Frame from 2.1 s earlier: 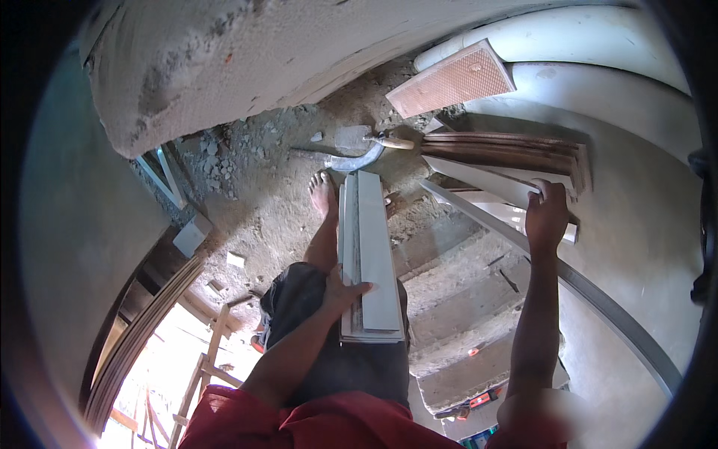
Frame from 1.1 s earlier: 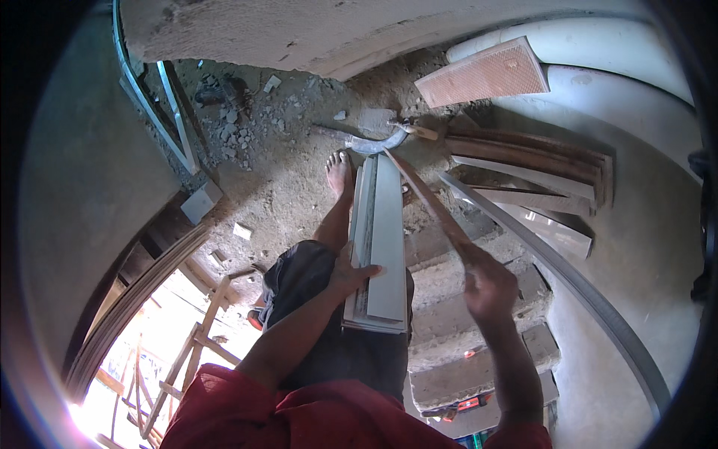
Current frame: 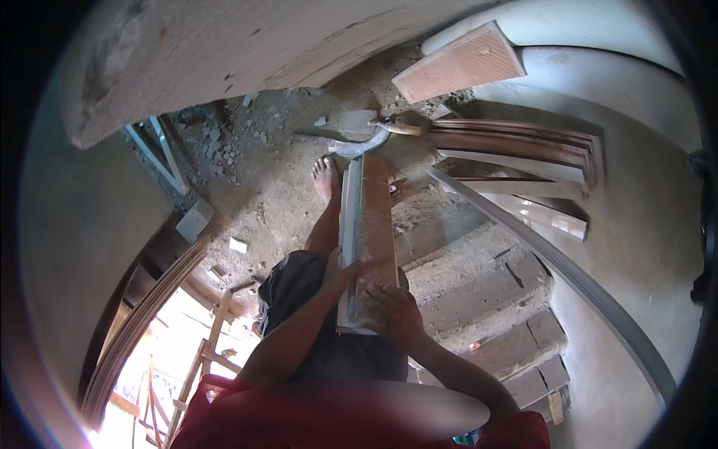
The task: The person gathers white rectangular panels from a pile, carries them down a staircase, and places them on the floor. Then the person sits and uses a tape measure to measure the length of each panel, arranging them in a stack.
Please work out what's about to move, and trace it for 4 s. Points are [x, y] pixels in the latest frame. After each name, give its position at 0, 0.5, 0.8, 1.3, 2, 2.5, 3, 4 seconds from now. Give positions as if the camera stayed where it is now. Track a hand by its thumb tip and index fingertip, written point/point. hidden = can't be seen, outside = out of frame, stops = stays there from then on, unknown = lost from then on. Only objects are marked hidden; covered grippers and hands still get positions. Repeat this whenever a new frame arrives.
narrow tile offcut: [514, 163] [514, 163] [512, 162] [514, 172] [441, 81] [397, 43] stops
right hand: [363, 325]/[365, 297] [558, 158]/[588, 161] [573, 159]/[582, 184] [546, 176]/[564, 185] [445, 95]/[506, 64] [388, 36]/outside [462, 104]/[506, 90] [545, 179]/[585, 175]

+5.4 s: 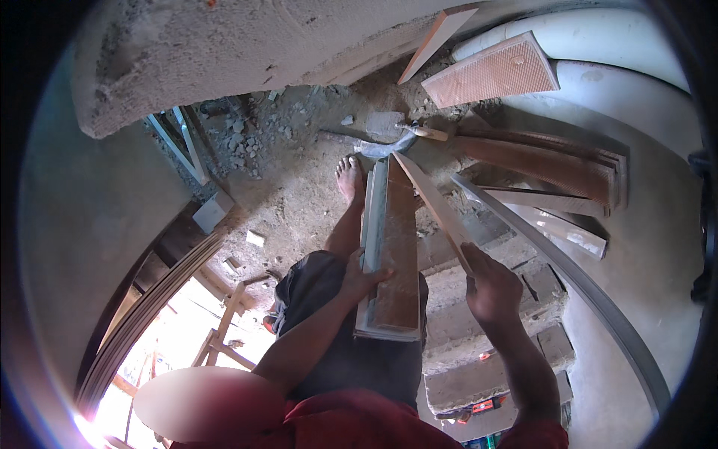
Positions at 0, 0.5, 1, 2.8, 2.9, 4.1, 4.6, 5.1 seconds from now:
stack of white panels: [375, 245] [377, 243] [390, 247] [391, 278] [390, 278] [402, 262] [396, 253] [386, 258]
white tile panel: [435, 207] [420, 219] [410, 235] [429, 189] [430, 190] [431, 168] [409, 165] [395, 167]
mortar-stained tile panel: hidden hidden hidden [386, 300] [385, 300] [415, 242] [480, 250] [446, 135]
left hand: [390, 272]/[364, 251] [386, 273]/[371, 259] [389, 280]/[377, 276] [444, 236]/[448, 225] [443, 235]/[448, 225] [413, 200]/[428, 179] [397, 210]/[413, 188] [396, 217]/[417, 199]
right hand: [473, 275]/[468, 243] [424, 286]/[427, 255] [393, 329]/[419, 279] [399, 300]/[421, 292] [395, 300]/[422, 289] [405, 294]/[426, 277] [488, 334]/[507, 300] [478, 193]/[489, 170]

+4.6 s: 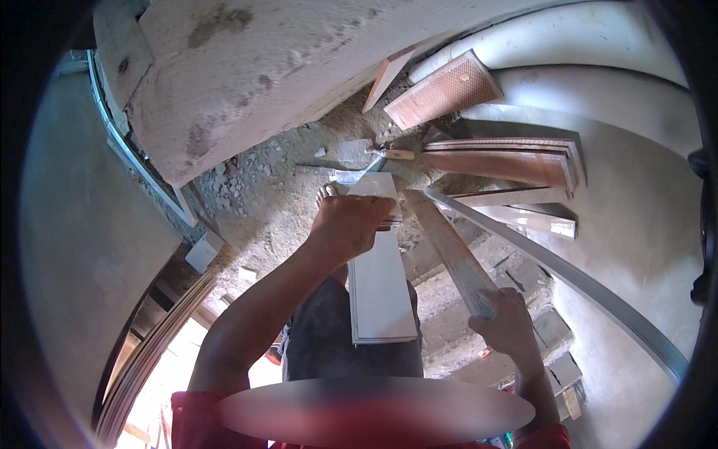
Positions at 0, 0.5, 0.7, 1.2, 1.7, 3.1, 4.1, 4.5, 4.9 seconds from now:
stack of white panels: [377, 264] [369, 269] [369, 269] [365, 264] [372, 251] [381, 260] [388, 242] [383, 252] [375, 262]
white tile panel: [377, 187] [367, 191] [367, 191] [362, 189] [374, 210] [390, 248] [397, 217] [390, 240] [377, 254]
mortar-stained tile panel: [451, 250] [407, 156] [388, 137] [388, 112] [388, 86] stops
left hand: [373, 227]/[383, 207] [373, 233]/[388, 216] [373, 233]/[389, 215] [368, 226]/[374, 214] [391, 256]/[397, 234] [390, 264]/[378, 249] [389, 224]/[391, 217] [388, 258]/[385, 244] [369, 274]/[362, 262]
right hand: [472, 322]/[484, 290] [439, 202]/[447, 180] [417, 157]/[429, 141] [404, 95]/[454, 61] [405, 204]/[409, 214] [403, 259]/[406, 267] [403, 212]/[414, 217] [404, 253]/[411, 258] [388, 269]/[394, 271]

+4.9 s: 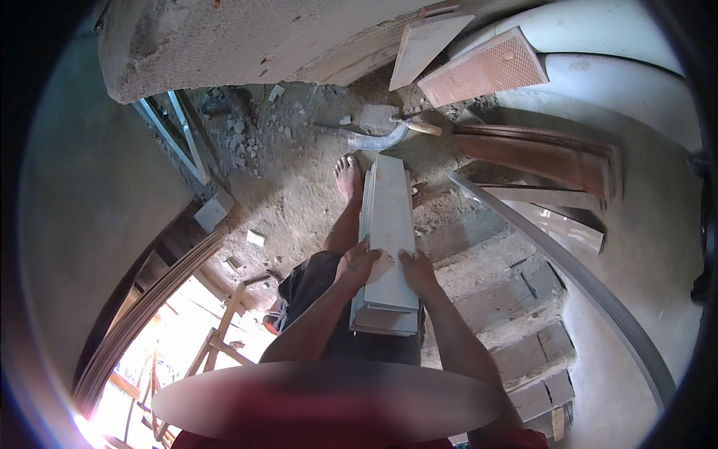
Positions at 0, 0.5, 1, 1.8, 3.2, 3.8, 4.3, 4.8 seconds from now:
white tile panel: [535, 159] [535, 159] [535, 159] [535, 159] [529, 160] [520, 167] [476, 189] [423, 210]
left hand: [380, 253]/[374, 240] [377, 267]/[359, 250] [378, 266]/[371, 251] [383, 246]/[384, 227] [387, 249]/[379, 227] [388, 252]/[381, 231] [387, 254]/[376, 235] [380, 244]/[375, 238]
right hand: [400, 251]/[407, 254] [394, 271]/[410, 272] [387, 271]/[413, 261] [557, 166]/[589, 167] [581, 178]/[612, 175] [563, 194]/[584, 184] [517, 257]/[514, 228] [437, 264]/[424, 237]

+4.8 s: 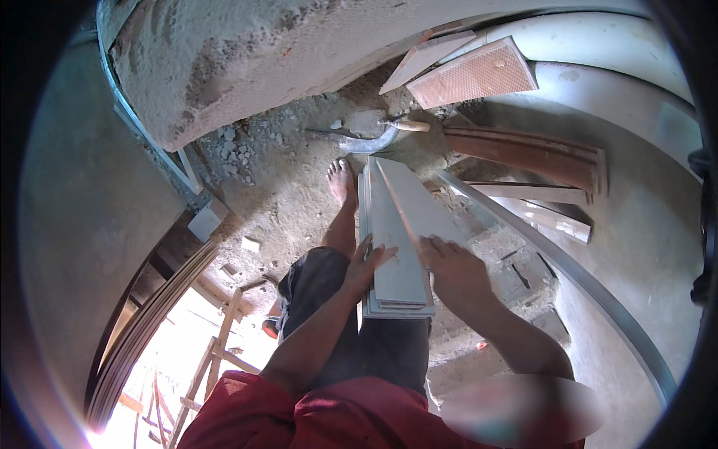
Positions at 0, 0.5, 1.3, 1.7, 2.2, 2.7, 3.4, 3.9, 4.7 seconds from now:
stack of white panels: [388, 238] [392, 234] [397, 227] [400, 224] [387, 229] [378, 236] [364, 255] [330, 362] [340, 412]
white tile panel: [420, 213] [395, 221] [393, 218] [396, 211] [380, 222] [368, 237] [352, 251] [308, 332] [344, 382]
left hand: [379, 247]/[373, 240] [375, 245]/[370, 241] [390, 228]/[394, 218] [388, 213]/[394, 216] [367, 199]/[374, 218] [379, 191]/[374, 192] [364, 230]/[361, 234] [305, 360]/[309, 345] [343, 407]/[331, 396]
right hand: [438, 265]/[425, 241] [389, 268]/[385, 242] [407, 233]/[407, 239] [411, 222]/[410, 232] [398, 199]/[392, 212] [390, 213]/[382, 225] [380, 260]/[373, 266] [335, 390]/[347, 365] [310, 430]/[313, 413]

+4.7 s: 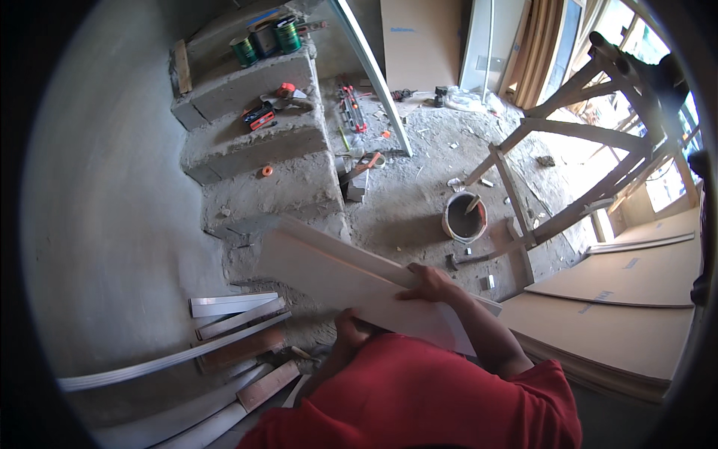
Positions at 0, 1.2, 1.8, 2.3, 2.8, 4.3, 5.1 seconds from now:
stack of white panels: [368, 290] [440, 108] [430, 74] [427, 55] [400, 48] [344, 62] [299, 106]
white tile panel: [361, 296] [436, 111] [427, 75] [424, 56] [398, 49] [343, 62] [299, 106]
left hand: [354, 312]/[373, 297] [436, 118]/[444, 121] [426, 76]/[437, 80] [424, 57]/[427, 60] [397, 49]/[399, 56] [348, 62]/[349, 64] [299, 111]/[298, 111]
right hand: [399, 298]/[410, 271] [465, 116]/[470, 127] [448, 70]/[456, 79] [436, 49]/[440, 55] [408, 40]/[413, 46] [353, 51]/[358, 54] [299, 98]/[300, 100]

